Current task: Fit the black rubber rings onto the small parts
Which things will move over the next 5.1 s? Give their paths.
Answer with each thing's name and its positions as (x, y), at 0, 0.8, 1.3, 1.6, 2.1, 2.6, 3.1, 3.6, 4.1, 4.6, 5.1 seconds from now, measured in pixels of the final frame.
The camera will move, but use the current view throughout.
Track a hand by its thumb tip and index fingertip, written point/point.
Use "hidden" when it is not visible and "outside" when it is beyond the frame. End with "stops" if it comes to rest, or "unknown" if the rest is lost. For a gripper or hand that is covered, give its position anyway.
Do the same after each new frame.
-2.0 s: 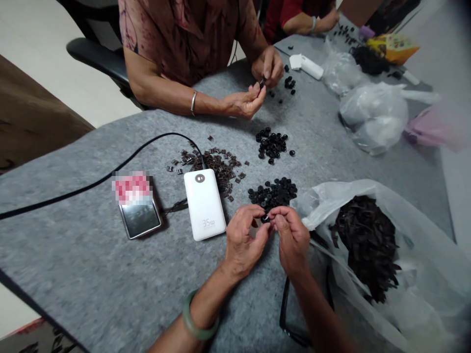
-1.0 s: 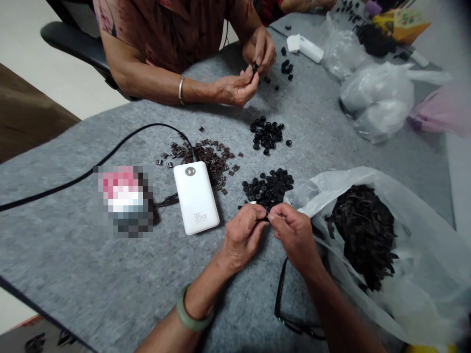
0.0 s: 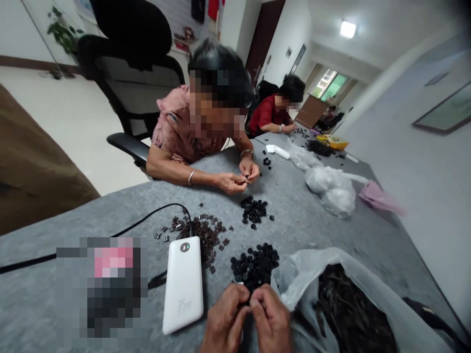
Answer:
small black part with metal clip: (248, 302) (248, 299) (248, 301) (246, 297) (242, 289) (244, 288) (243, 289) (244, 290) (243, 291) (239, 285) (241, 286)
black rubber ring: (272, 218) (272, 218) (268, 222) (266, 238) (261, 261) (260, 272) (263, 279) (263, 284) (256, 288) (252, 267) (252, 261)
left hand: (243, 306)/(249, 302) (249, 302)/(249, 302) (249, 304)/(248, 305) (249, 300)/(247, 302) (245, 294)/(241, 290) (247, 295)/(241, 289) (247, 295)/(242, 289) (247, 296)/(244, 289) (243, 294)/(244, 289) (241, 286)/(239, 284) (242, 287)/(240, 284)
right hand: (254, 298)/(251, 311) (278, 227)/(276, 222) (267, 222)/(267, 221) (265, 238)/(264, 234) (261, 255)/(257, 257) (259, 268)/(257, 264) (262, 275)/(262, 273) (263, 275)/(259, 280) (258, 281)/(255, 280) (252, 263)/(253, 261) (253, 258)/(254, 257)

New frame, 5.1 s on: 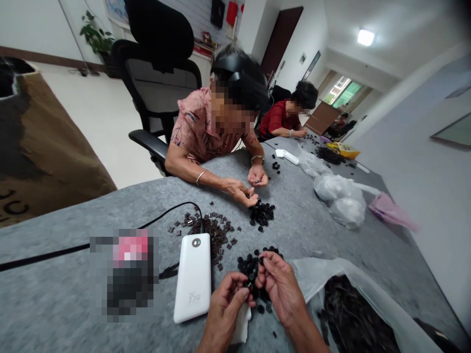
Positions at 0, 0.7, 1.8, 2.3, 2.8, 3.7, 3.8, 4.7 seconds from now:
left hand: (250, 285)/(247, 282) (251, 285)/(247, 283) (246, 282)/(245, 280) (252, 287)/(250, 288) (251, 287)/(248, 287) (250, 288)/(250, 282) (251, 290)/(250, 286) (257, 302)/(257, 311)
right hand: (263, 258)/(262, 257) (256, 263)/(256, 262) (252, 277)/(245, 279) (252, 284)/(248, 294) (267, 271)/(265, 282) (265, 266)/(265, 274) (263, 271)/(262, 280) (280, 282)/(274, 283)

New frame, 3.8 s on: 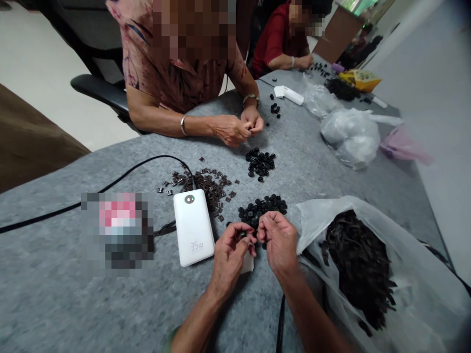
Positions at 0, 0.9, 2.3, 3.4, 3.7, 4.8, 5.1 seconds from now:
left hand: (252, 234)/(251, 231) (259, 243)/(260, 250) (246, 233)/(251, 225) (253, 235)/(250, 229) (254, 235)/(250, 231) stops
right hand: (263, 217)/(263, 225) (281, 225)/(275, 226) (255, 227)/(255, 230) (256, 227)/(256, 231) (254, 227)/(253, 234) stops

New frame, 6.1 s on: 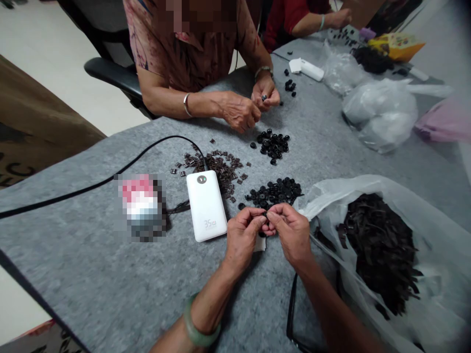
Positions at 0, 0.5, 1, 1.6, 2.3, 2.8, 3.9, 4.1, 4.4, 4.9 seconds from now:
small black part with metal clip: (265, 214) (265, 220) (259, 214) (269, 216) (272, 218) (272, 219) stops
black rubber ring: (263, 234) (263, 234) (263, 234) (286, 224) (287, 220) (281, 221) (277, 224) stops
left hand: (267, 216)/(266, 215) (262, 218)/(265, 215) (260, 217)/(258, 209) (268, 218)/(265, 212) (272, 221)/(269, 216) (274, 224)/(271, 219) (274, 224)/(276, 224) stops
right hand: (266, 212)/(267, 217) (270, 212)/(269, 221) (272, 233)/(264, 230) (289, 220)/(280, 217) (287, 219)/(281, 214) (283, 217)/(278, 214) (279, 220)/(276, 219) stops

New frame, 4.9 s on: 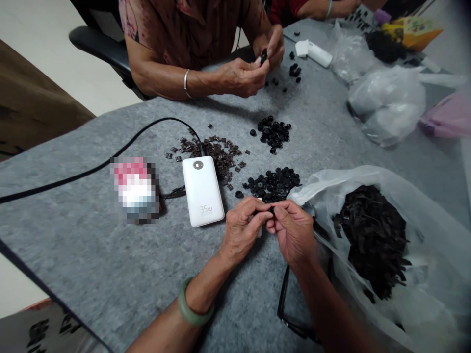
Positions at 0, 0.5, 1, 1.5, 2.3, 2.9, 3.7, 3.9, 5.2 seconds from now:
small black part with metal clip: (270, 210) (271, 211) (274, 213) (277, 224) (277, 225) (279, 218) (280, 221) (280, 222) (268, 229)
black rubber ring: (272, 211) (273, 212) (276, 213) (279, 224) (279, 225) (280, 218) (282, 221) (282, 222) (268, 230)
left hand: (271, 212)/(273, 213) (273, 213)/(271, 212) (275, 215)/(272, 215) (282, 226)/(274, 228) (278, 226)/(275, 227) (280, 219)/(280, 219) (280, 221)/(283, 221) (281, 222)/(284, 222) (272, 212)/(270, 216)
right hand: (275, 207)/(271, 209) (276, 210)/(273, 210) (278, 216)/(275, 214) (279, 225)/(274, 224) (279, 227)/(276, 225) (280, 219)/(279, 220) (283, 222)/(279, 222) (282, 223)/(279, 224) (270, 233)/(267, 234)

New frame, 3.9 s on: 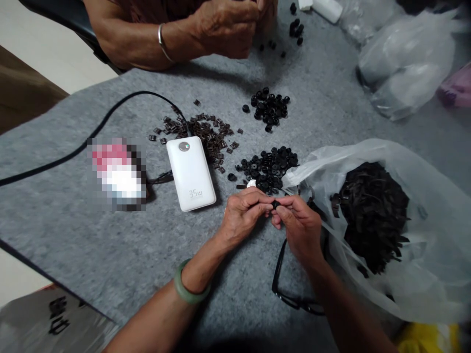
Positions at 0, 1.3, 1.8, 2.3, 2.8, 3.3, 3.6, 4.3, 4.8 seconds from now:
small black part with metal clip: (274, 204) (260, 211) (257, 214) (253, 214) (255, 215) (270, 204) (269, 204) (271, 208) (270, 208)
black rubber ring: (275, 204) (261, 212) (258, 215) (253, 213) (255, 216) (271, 205) (270, 204) (272, 209) (270, 209)
left hand: (274, 204)/(277, 204) (265, 194)/(264, 198) (269, 198)/(271, 204) (267, 195)/(266, 200) (264, 191)/(264, 198) (277, 206)/(275, 206) (272, 202)/(274, 203) (275, 205)/(275, 207) (275, 204)/(270, 206)
right hand: (276, 205)/(273, 206) (263, 216)/(260, 216) (261, 218)/(260, 220) (257, 216)/(255, 217) (256, 221)/(250, 208) (271, 209)/(267, 202) (279, 204)/(268, 201) (277, 206)/(274, 211) (276, 205)/(275, 213)

